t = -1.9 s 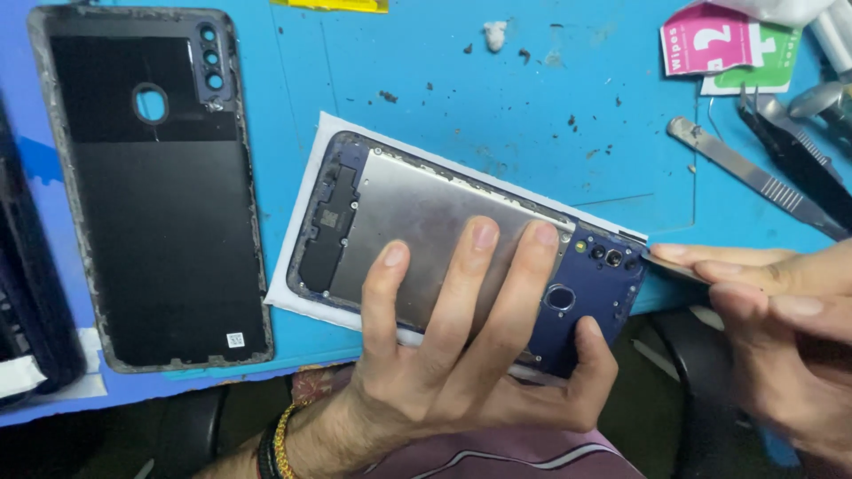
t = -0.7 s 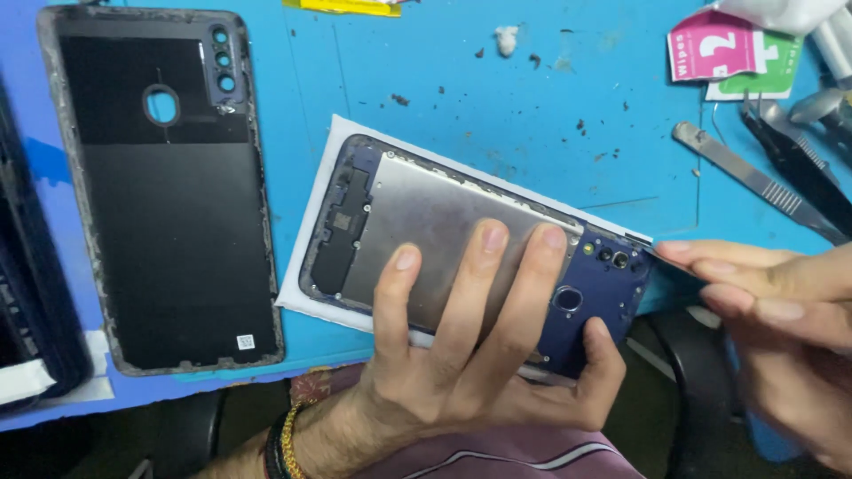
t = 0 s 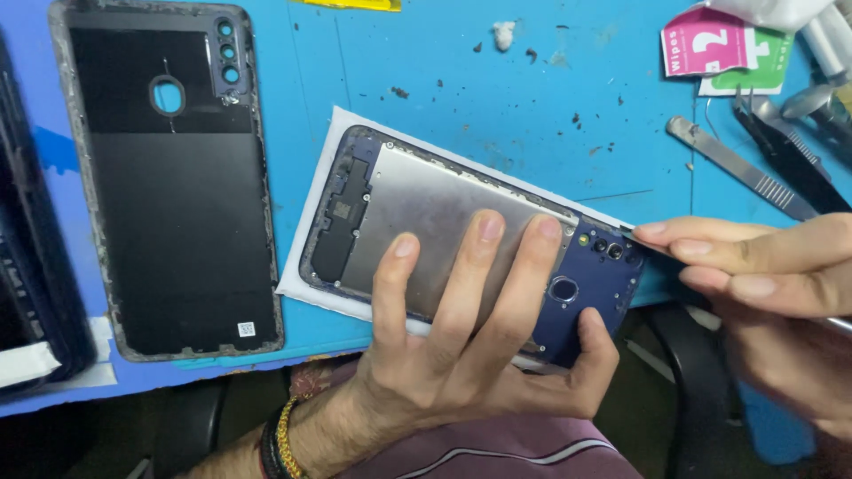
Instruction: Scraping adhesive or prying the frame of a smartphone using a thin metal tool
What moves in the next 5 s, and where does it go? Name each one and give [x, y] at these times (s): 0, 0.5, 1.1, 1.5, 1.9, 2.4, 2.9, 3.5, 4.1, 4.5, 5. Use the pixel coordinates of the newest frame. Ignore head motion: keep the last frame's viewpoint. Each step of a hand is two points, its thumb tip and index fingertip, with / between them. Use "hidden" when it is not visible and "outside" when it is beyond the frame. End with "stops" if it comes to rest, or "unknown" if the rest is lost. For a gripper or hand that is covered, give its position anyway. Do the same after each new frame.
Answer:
thin metal pry tool: [745, 287] [759, 269] [825, 249] [730, 224] [712, 256] [828, 185] [769, 255] [736, 256] [724, 256] [732, 261] [731, 257]
left hand: [588, 330]/[595, 308] [584, 330]/[590, 314] [579, 326]/[587, 318] [573, 330]/[580, 325] [570, 325]/[575, 324] [577, 323]/[585, 313] [575, 329]/[577, 308] [578, 332]/[581, 307] [576, 331]/[582, 305] [571, 329]/[578, 306] [566, 325]/[575, 306]
right hand: [702, 251]/[673, 259] [720, 252]/[714, 252] [818, 256]/[801, 233] [621, 237]/[616, 209] [683, 210]/[648, 230] [764, 194]/[749, 205] [743, 240]/[709, 235] [721, 248]/[690, 239] [701, 243]/[674, 237] [712, 251]/[685, 241] [710, 244]/[674, 240]

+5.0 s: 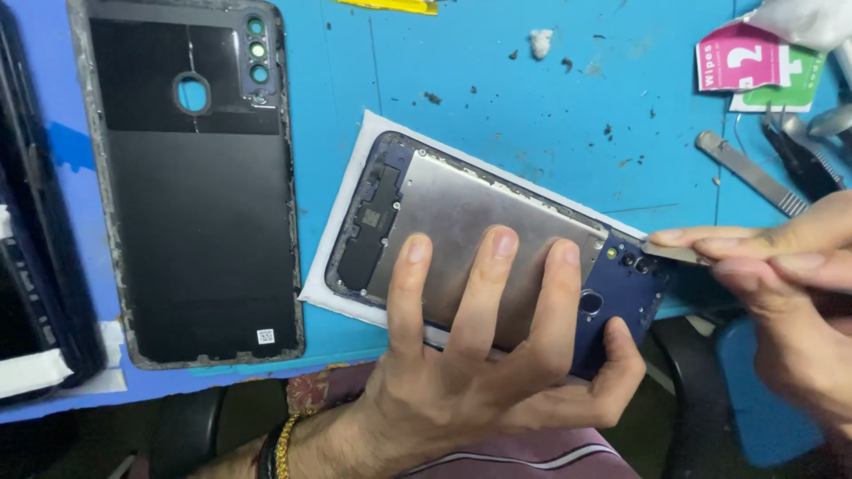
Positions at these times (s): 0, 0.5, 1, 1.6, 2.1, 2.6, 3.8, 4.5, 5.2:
thin metal pry tool: [756, 270] [763, 272] [751, 266] [751, 272] [751, 275] [757, 287] [753, 285] [741, 282] [703, 278]
right hand: [735, 257]/[697, 251] [737, 259]/[700, 251] [723, 261]/[691, 258] [718, 247]/[692, 254] [716, 246]/[689, 250] [706, 261]/[680, 250] [707, 257]/[675, 246] [694, 257]/[667, 244] [692, 284]/[667, 259]

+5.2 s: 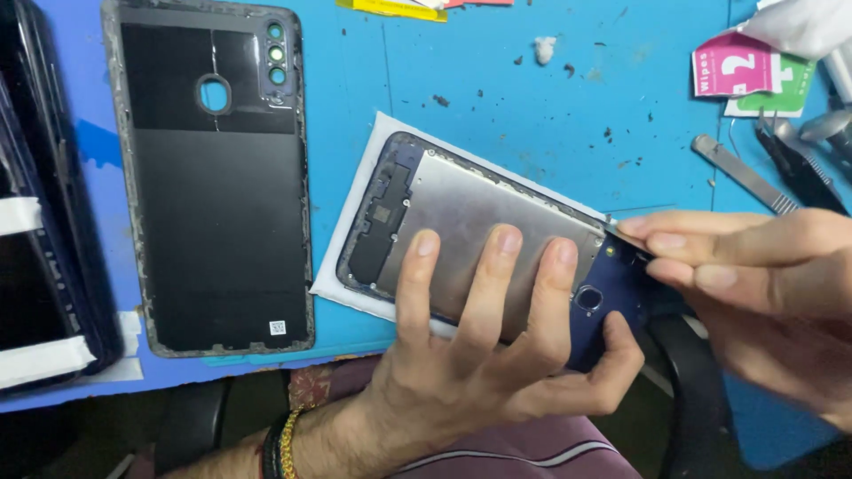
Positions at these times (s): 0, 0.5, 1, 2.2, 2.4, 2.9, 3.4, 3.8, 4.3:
thin metal pry tool: [695, 279] [687, 276] [688, 274] [700, 275] [691, 270] [702, 282] [679, 265] [799, 243] [805, 294]
right hand: [684, 286]/[660, 261] [696, 307]/[669, 263] [695, 295]/[663, 255] [694, 294]/[649, 236] [692, 291]/[648, 234] [698, 299]/[658, 248] [705, 165]/[663, 145] [785, 232]/[732, 257] [749, 244]/[717, 255]

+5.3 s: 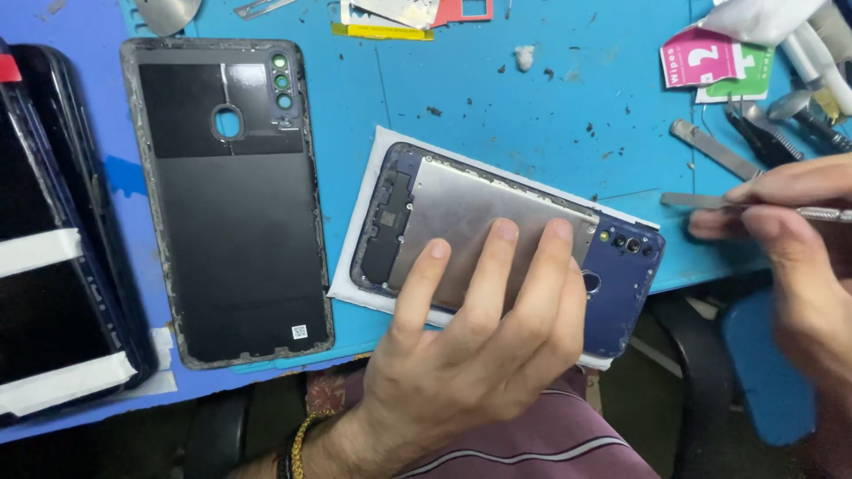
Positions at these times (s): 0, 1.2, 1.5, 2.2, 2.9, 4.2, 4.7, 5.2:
thin metal pry tool: [785, 210] [695, 221] [693, 229] [695, 228] [707, 231] [699, 231] [700, 233] [690, 232]
left hand: [574, 278]/[569, 269] [576, 267]/[543, 285] [575, 265]/[542, 284] [577, 262]/[542, 286] [572, 268]/[544, 284] [572, 267]/[544, 282] [572, 269]/[543, 285] [569, 268]/[543, 278]
right hand: [754, 207]/[728, 211] [675, 202]/[657, 223] [673, 205]/[654, 223] [679, 217]/[651, 226] [692, 227]/[658, 225] [678, 220]/[648, 224] [679, 222]/[652, 230] [664, 215]/[651, 229]

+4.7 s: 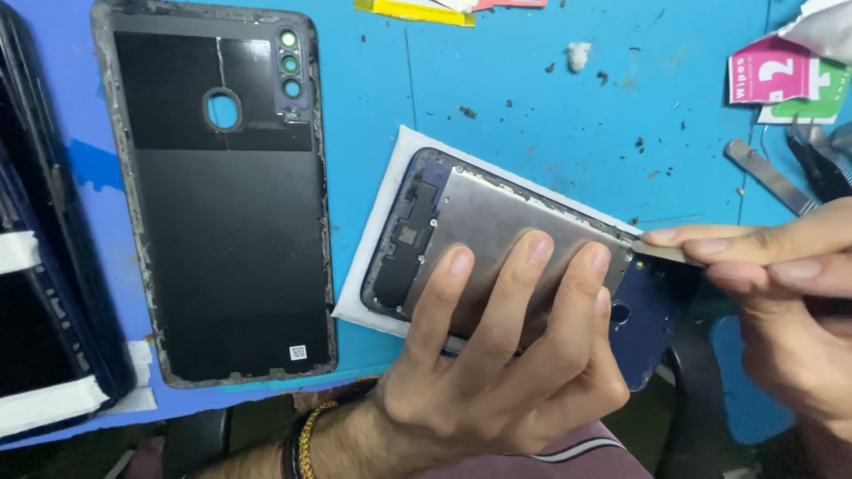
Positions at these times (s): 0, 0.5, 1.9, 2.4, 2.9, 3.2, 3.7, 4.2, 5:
thin metal pry tool: [748, 273] [738, 272] [734, 267] [737, 256] [743, 262] [753, 281] [745, 269] [828, 233] [719, 228]
right hand: [728, 259]/[690, 261] [712, 250]/[691, 261] [720, 253]/[691, 257] [719, 246]/[694, 250] [717, 239]/[694, 257] [727, 251]/[701, 270] [725, 255]/[703, 265] [812, 238]/[773, 224] [670, 246]/[674, 222]

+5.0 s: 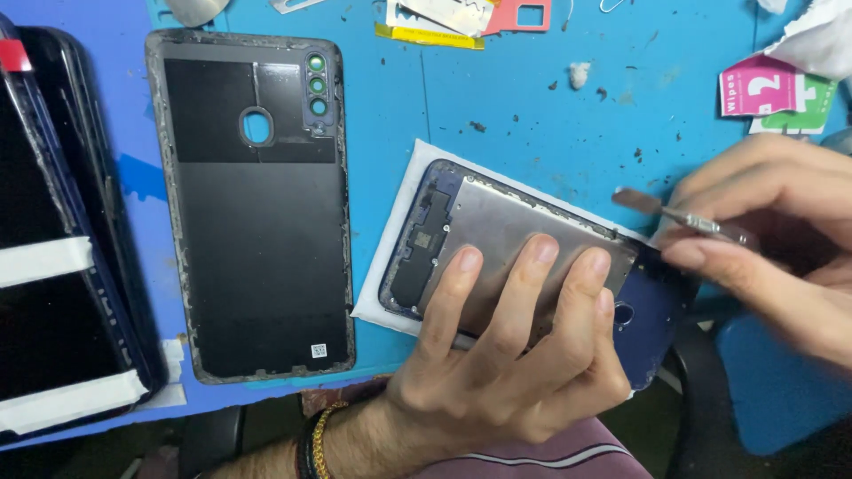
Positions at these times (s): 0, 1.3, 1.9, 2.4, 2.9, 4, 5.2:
thin metal pry tool: [712, 229] [634, 173] [651, 242] [605, 268] [687, 115] [572, 207] [609, 287]
right hand: [667, 246]/[671, 224] [617, 188]/[637, 193] [645, 230]/[603, 214] [638, 212]/[628, 197] [663, 120]/[660, 133] [614, 172]/[595, 158] [662, 253]/[603, 211]

